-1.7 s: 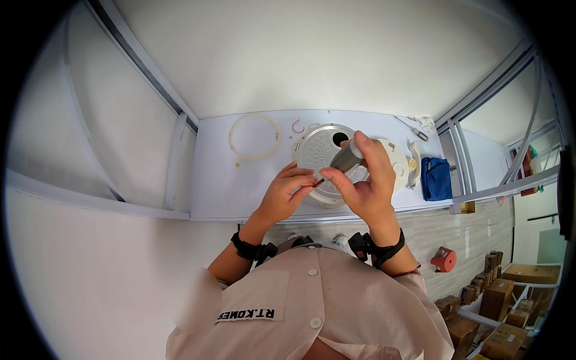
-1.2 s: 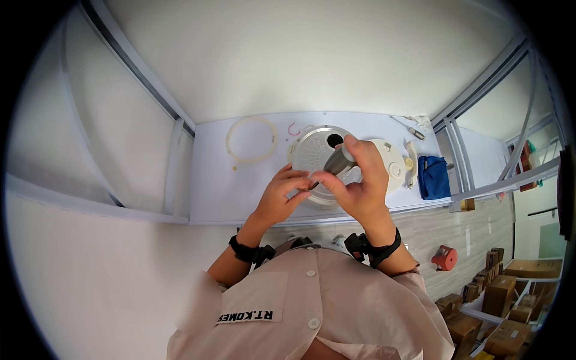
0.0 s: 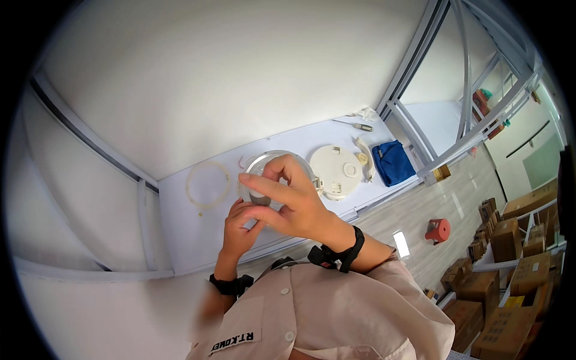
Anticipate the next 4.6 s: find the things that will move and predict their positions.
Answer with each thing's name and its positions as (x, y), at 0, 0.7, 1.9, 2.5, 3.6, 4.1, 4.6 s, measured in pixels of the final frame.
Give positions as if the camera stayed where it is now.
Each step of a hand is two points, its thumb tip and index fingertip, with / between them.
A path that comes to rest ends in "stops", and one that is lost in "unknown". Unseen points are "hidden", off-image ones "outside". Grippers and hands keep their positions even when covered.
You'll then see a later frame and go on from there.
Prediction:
gray electric screwdriver: (259, 194) (252, 196) (257, 198) (253, 199) (248, 204) (250, 200) (250, 197)
right hand: (252, 208)/(242, 173) (249, 217)/(239, 180) (251, 210)/(239, 179) (247, 215)/(235, 183) (248, 223)/(235, 185) (248, 218)/(235, 181) (248, 215)/(235, 179)

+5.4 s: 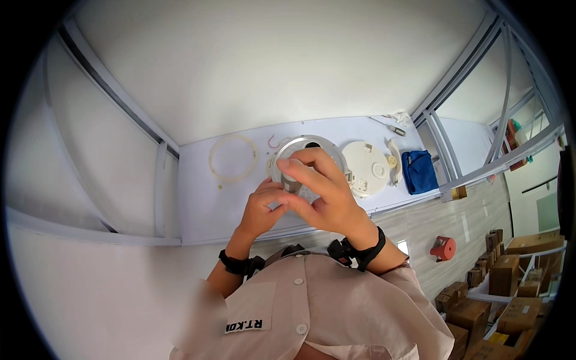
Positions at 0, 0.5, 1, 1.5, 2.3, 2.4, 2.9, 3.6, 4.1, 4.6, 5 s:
gray electric screwdriver: (291, 181) (289, 188) (291, 186) (302, 177) (422, 151) (424, 150) (432, 147) (427, 151) (424, 146) (420, 141) (402, 142)
round white rice cooker lid: (365, 167) (365, 167) (365, 167) (365, 167) (365, 167) (365, 167) (365, 167) (356, 167) (371, 159) (385, 145) (361, 146)
left hand: (291, 204)/(289, 198) (292, 206)/(290, 196) (292, 205)/(288, 199) (292, 205)/(290, 196) (370, 188)/(371, 179) (371, 186)/(372, 178) (371, 190)/(366, 178) (360, 198)/(353, 183) (373, 191)/(367, 177) (390, 187)/(386, 170) (371, 189)/(367, 173)
right hand: (285, 192)/(278, 161) (294, 197)/(275, 169) (302, 193)/(281, 167) (299, 195)/(301, 143) (414, 162)/(423, 132) (417, 160)/(424, 132) (429, 151)/(430, 131) (424, 157)/(422, 137) (416, 146)/(413, 136) (409, 140)/(408, 130) (392, 143)/(391, 123)

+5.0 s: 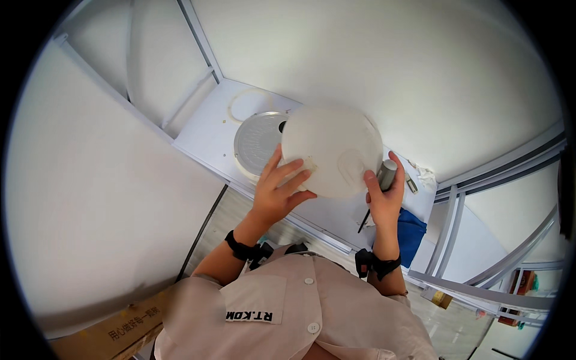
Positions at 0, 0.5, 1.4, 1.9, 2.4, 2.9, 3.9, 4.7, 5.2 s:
gray electric screwdriver: (383, 180) (362, 176) (336, 169) (325, 163) (324, 162) (323, 163) (319, 169) (328, 168) (365, 199)
round white rice cooker lid: (331, 151) (303, 154) (279, 139) (275, 138) (273, 141) (272, 144) (274, 142) (275, 130) (358, 197)
left hand: (312, 196)/(309, 174) (247, 154)/(248, 143) (263, 156)/(242, 141) (253, 155)/(231, 145) (254, 157)/(236, 148) (254, 163)/(229, 150) (256, 160)/(230, 139) (256, 158)/(226, 128) (308, 195)/(325, 195)
right hand: (367, 171)/(386, 154) (343, 168)/(355, 144) (319, 168)/(328, 144) (309, 162)/(319, 139) (307, 161)/(316, 140) (307, 162)/(313, 142) (305, 168)/(310, 145) (314, 164)/(321, 141) (400, 196)/(390, 181)

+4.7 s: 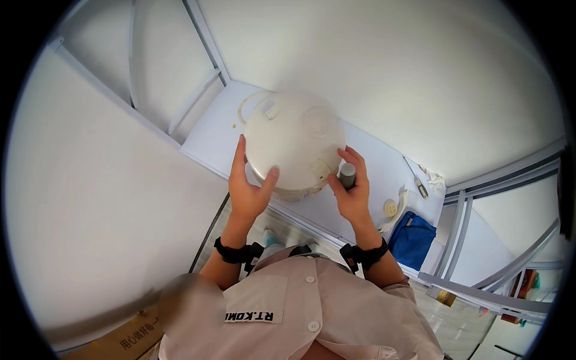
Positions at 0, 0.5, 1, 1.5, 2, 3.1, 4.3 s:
gray electric screwdriver: (347, 179) (395, 212) (420, 231) (421, 236) (402, 235) (375, 221) (379, 196)
round white rice cooker lid: (294, 140) (379, 207) (378, 214) (378, 218) (359, 216) (337, 202) (340, 201)
left hand: (275, 169)/(242, 138) (328, 207)/(346, 207) (337, 202)/(352, 201) (335, 217)/(344, 186) (324, 214)/(323, 187) (311, 198)/(301, 171) (313, 205)/(300, 181)
right hand: (333, 175)/(341, 152) (413, 204)/(403, 188) (396, 223)/(400, 208) (392, 229)/(397, 214) (372, 233)/(381, 214) (349, 222)/(354, 211) (363, 198)/(372, 186)

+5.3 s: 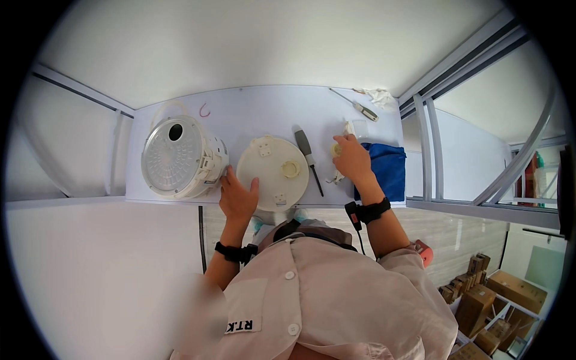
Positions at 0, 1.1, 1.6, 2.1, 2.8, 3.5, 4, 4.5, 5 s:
small cream steam valve cap: (337, 149) (308, 157) (301, 169) (297, 178) (297, 185) (320, 167) hidden hidden hidden
small cream sealing ring: hidden hidden hidden hidden (288, 186) (288, 175) (288, 171) stops
left hand: (256, 180)/(228, 166) (279, 174)/(275, 163) (291, 171)/(292, 164) (287, 182)/(290, 168) (283, 185)/(289, 183) (281, 185)/(286, 178) (281, 178)/(282, 169) (285, 176)/(284, 169) (282, 167)/(279, 163)
right hand: (338, 155)/(335, 138) (307, 171)/(310, 149) (299, 181)/(303, 162) (295, 188)/(294, 173) (297, 195)/(295, 178) (320, 174)/(315, 158) (310, 179)/(309, 180) (301, 171)/(305, 173) (298, 168)/(304, 170)

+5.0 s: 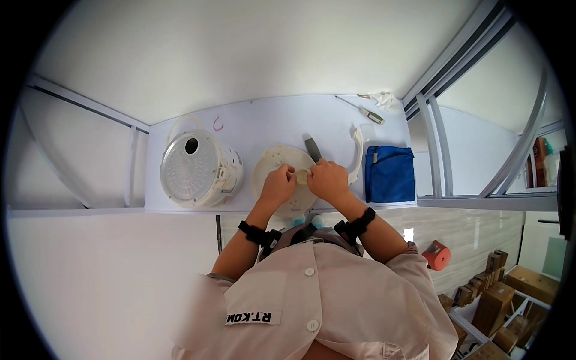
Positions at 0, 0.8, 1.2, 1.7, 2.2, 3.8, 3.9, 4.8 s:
left hand: (295, 175)/(292, 171) (297, 175)/(295, 167) (301, 185)/(301, 166) (302, 185)/(302, 168) (301, 184)/(302, 167) (295, 175)/(301, 167) (295, 175)/(301, 167) (303, 182)/(301, 162)
right hand: (310, 175)/(316, 176) (309, 178)/(313, 173) (308, 185)/(307, 171) (310, 184)/(306, 169) (312, 184)/(310, 173) (312, 191)/(307, 187) (312, 191)/(307, 187) (313, 171)/(320, 153)

